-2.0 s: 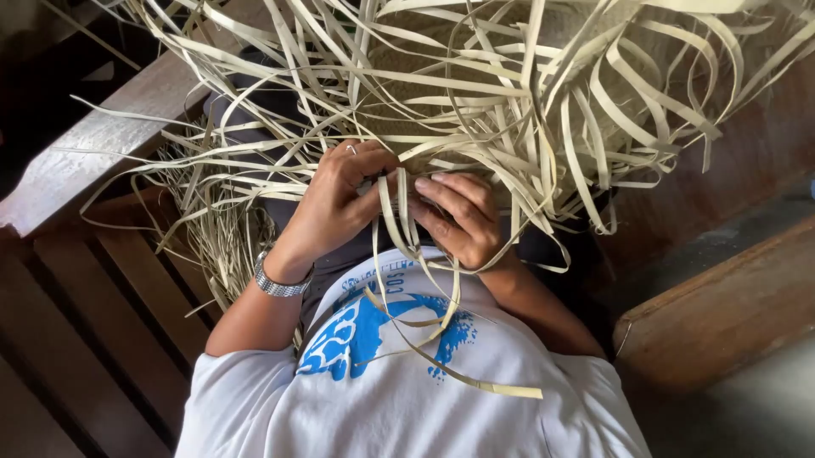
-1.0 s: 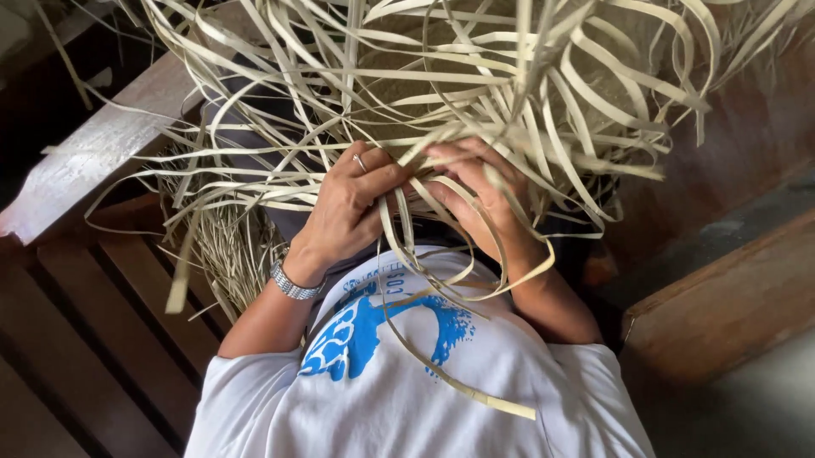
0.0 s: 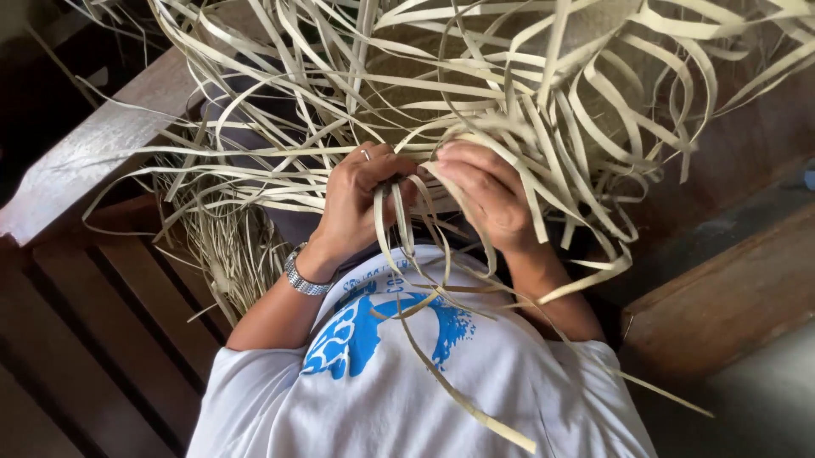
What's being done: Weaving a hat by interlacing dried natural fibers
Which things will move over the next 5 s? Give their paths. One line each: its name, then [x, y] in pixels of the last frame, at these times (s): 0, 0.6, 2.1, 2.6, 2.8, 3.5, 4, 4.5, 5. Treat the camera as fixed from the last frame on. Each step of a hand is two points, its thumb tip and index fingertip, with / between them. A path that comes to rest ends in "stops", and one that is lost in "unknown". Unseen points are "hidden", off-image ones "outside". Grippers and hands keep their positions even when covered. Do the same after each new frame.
partly woven straw hat: [490, 104] [480, 88] [472, 92] [473, 92] [475, 94] [486, 89] [469, 70] [472, 89] [457, 84]
left hand: [415, 183]/[418, 182] [405, 163]/[412, 164] [419, 171]/[418, 173] [430, 179]/[413, 176] [437, 172]/[391, 196] [426, 171]/[413, 158] [431, 140]/[424, 139] [406, 127]/[404, 154] [431, 116]/[404, 155]
right hand: [445, 171]/[432, 161] [450, 210]/[445, 219] [419, 282]/[417, 262] [414, 232]/[410, 245] [452, 87]/outside [431, 158]/[432, 156] [414, 183]/[401, 175] [394, 180]/[383, 163] [376, 204]/[393, 203]

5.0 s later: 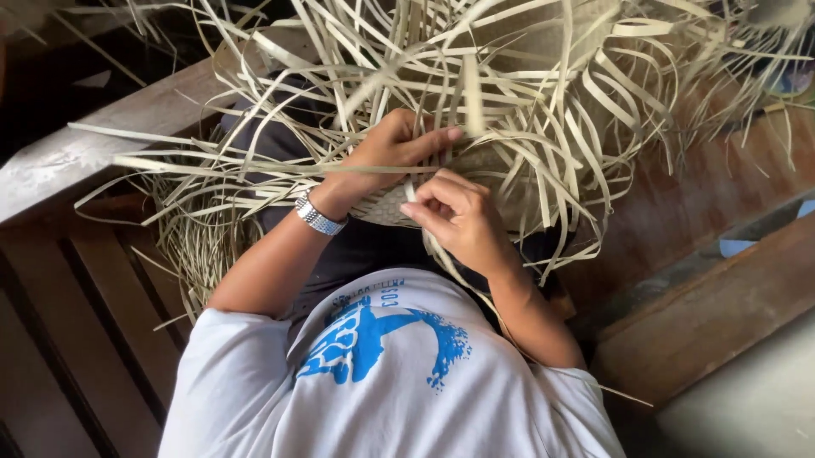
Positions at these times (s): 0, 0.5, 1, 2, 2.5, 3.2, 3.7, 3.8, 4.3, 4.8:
partly woven straw hat: [484, 112] [490, 90] [492, 85] [494, 86] [499, 85] [506, 86] [507, 87] [506, 85] [503, 85] [471, 97]
left hand: [457, 136]/[429, 166] [417, 144]/[416, 155] [418, 184]/[410, 185] [396, 209]/[389, 194] [423, 169]/[412, 167] [410, 191]/[411, 185] [408, 192]/[402, 185] [408, 191]/[404, 184] [404, 194]/[402, 187] [393, 182]/[388, 192]
right hand: [402, 205]/[417, 206] [426, 195]/[434, 169] [439, 195]/[435, 186] [431, 185]/[431, 181] [436, 191]/[435, 180] [445, 198]/[438, 193] [449, 189]/[442, 187] [450, 186]/[444, 184] [442, 184]/[436, 183] [441, 176]/[437, 177]

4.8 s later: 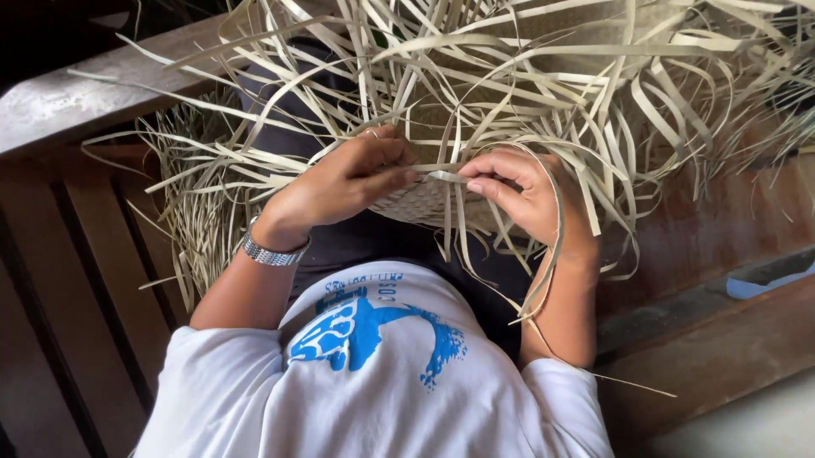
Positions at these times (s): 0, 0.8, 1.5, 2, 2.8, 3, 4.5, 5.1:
partly woven straw hat: [509, 99] [544, 81] [534, 93] [526, 98] [530, 109] [542, 110] [528, 109] [532, 112]
left hand: [412, 178]/[405, 187] [440, 191]/[444, 176] [440, 184]/[438, 179] [442, 195]/[439, 185] [437, 177]/[430, 182] [435, 172]/[425, 182] [447, 192]/[444, 188] [437, 187]/[437, 190]
right hand: [464, 179]/[459, 179] [473, 185]/[463, 179] [463, 187]/[440, 177] [469, 188]/[444, 181] [487, 180]/[488, 176] [517, 165]/[513, 162] [459, 194]/[458, 187] [451, 207]/[444, 197]

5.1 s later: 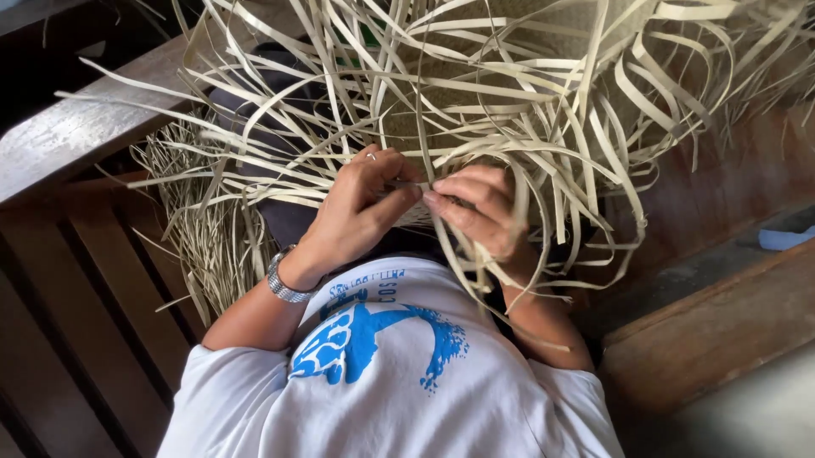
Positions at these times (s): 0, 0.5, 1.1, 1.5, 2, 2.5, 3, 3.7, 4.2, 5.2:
partly woven straw hat: [507, 102] [516, 104] [524, 103] [523, 107] [527, 108] [528, 103] [520, 102] [531, 105] [525, 100] [523, 106]
left hand: [416, 192]/[417, 193] [442, 203]/[427, 193] [435, 192]/[436, 192] [424, 183]/[421, 190] [433, 188]/[431, 185] [423, 193]/[428, 195] [416, 184]/[424, 181] [424, 196]/[428, 192] [430, 204]/[430, 200] [418, 189]/[428, 189]
right hand: [432, 212]/[424, 202] [451, 194]/[442, 186] [446, 173]/[443, 167] [434, 191]/[443, 188] [449, 206]/[446, 200] [439, 187]/[443, 169] [434, 203]/[429, 200] [449, 213]/[435, 201] [444, 187]/[436, 175] [441, 224]/[434, 216]

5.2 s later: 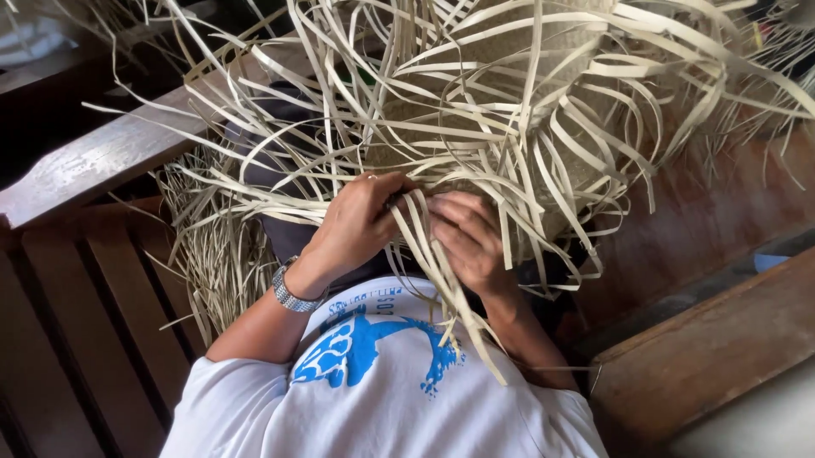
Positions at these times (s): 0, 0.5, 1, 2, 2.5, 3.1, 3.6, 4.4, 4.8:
partly woven straw hat: [499, 125] [483, 125] [491, 128] [523, 134] [494, 128] [512, 140] [520, 156] [479, 119] [476, 126]
left hand: [409, 201]/[419, 201] [411, 203]/[404, 209] [408, 200]/[421, 190] [428, 203]/[410, 200] [423, 202]/[422, 188] [428, 195]/[433, 188] [456, 89]/[460, 94] [418, 191]/[419, 174] [233, 91]/[188, 104]
right hand: [430, 230]/[424, 224] [431, 224]/[424, 217] [429, 198]/[432, 184] [438, 258]/[424, 217] [462, 226]/[435, 212] [440, 203]/[448, 186] [429, 202]/[431, 196] [417, 201]/[415, 190] [419, 192]/[420, 158]

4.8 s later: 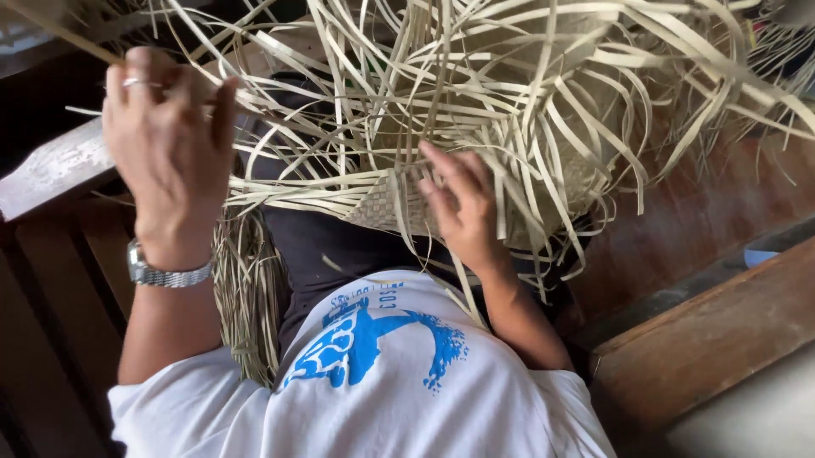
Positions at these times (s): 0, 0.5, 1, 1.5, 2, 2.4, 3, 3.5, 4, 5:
partly woven straw hat: [481, 114] [483, 119] [489, 118] [520, 119] [508, 121] [495, 108] [499, 96] [489, 96] [494, 94] [476, 110]
left hand: [242, 79]/[196, 91] [384, 171]/[378, 143] [428, 171]/[421, 171] [432, 188]/[429, 171] [366, 155]/[362, 162] [239, 130]/[264, 126] [432, 169]/[444, 170] [394, 123]/[405, 135] [342, 163]/[366, 131] [384, 178]/[385, 184]
right hand: [425, 181]/[427, 146] [450, 171]/[443, 160] [453, 172]/[444, 164] [444, 179]/[441, 171] [450, 179]/[445, 173] [438, 184]/[432, 185] [450, 175]/[450, 175] [457, 165]/[453, 172] [441, 170]/[440, 169] [439, 185]/[439, 172]

